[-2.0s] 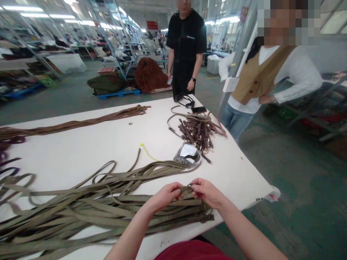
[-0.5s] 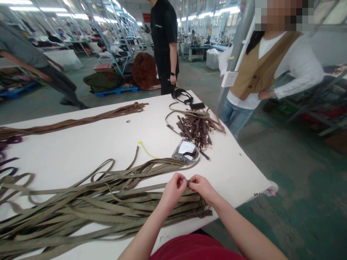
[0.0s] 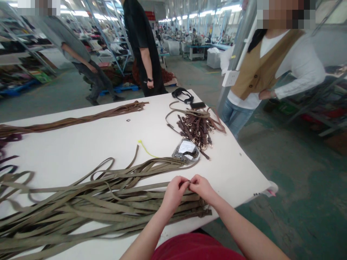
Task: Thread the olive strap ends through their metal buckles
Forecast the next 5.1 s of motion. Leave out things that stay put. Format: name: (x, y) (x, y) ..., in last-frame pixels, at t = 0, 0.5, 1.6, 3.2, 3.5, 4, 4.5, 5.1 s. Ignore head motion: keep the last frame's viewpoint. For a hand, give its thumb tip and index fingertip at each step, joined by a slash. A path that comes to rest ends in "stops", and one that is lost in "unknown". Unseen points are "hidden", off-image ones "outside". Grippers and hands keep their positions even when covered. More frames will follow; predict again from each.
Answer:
olive strap: hidden hidden hidden hidden (180, 185) (175, 183) (175, 175) (181, 177)
metal buckle: hidden hidden hidden hidden hidden hidden (193, 158) (187, 180)
right hand: (191, 186)/(191, 185) (190, 185)/(189, 184) (196, 180)/(197, 176) (189, 184)/(189, 184) (182, 181)/(181, 188) (193, 153)/(192, 152) (193, 158)/(193, 161) (189, 184)/(187, 178)

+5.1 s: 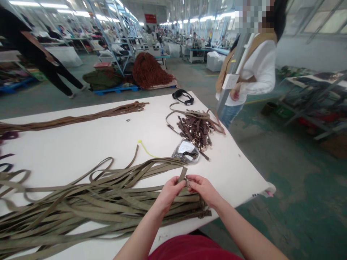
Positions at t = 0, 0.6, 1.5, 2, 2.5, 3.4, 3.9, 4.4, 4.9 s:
olive strap: (182, 176) (182, 184) (184, 189) (186, 190) (188, 187) (184, 188) (186, 187) (187, 187) (178, 184)
metal buckle: (187, 180) (192, 177) (191, 185) (191, 189) (191, 189) (187, 190) (188, 187) (190, 183) (199, 180)
left hand: (187, 181)/(187, 183) (182, 186)/(183, 192) (181, 192)/(182, 196) (183, 193)/(183, 198) (188, 191)/(189, 189) (183, 189)/(183, 190) (186, 190)/(186, 191) (191, 192)/(189, 185) (164, 191)/(164, 186)
right hand: (190, 183)/(187, 178) (195, 179)/(194, 176) unknown

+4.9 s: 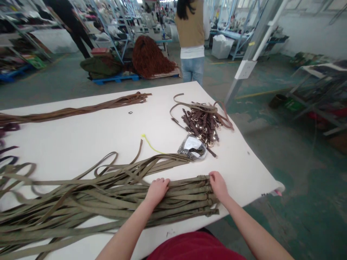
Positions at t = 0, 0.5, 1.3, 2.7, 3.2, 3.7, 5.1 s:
olive strap: hidden (165, 166) (190, 175) (188, 181) (193, 187) (193, 186) (191, 184)
left hand: (171, 189)/(170, 184) (159, 171)/(160, 171) (188, 176)/(188, 180) (189, 185)/(188, 186) (192, 191)/(193, 191) (190, 190)/(192, 190) (191, 185)/(192, 188)
right hand: (211, 178)/(209, 176) (191, 179)/(192, 182) (198, 153)/(198, 153) (202, 178)/(201, 175) (199, 183)/(199, 183) (199, 184)/(198, 185) (197, 184)/(194, 184)

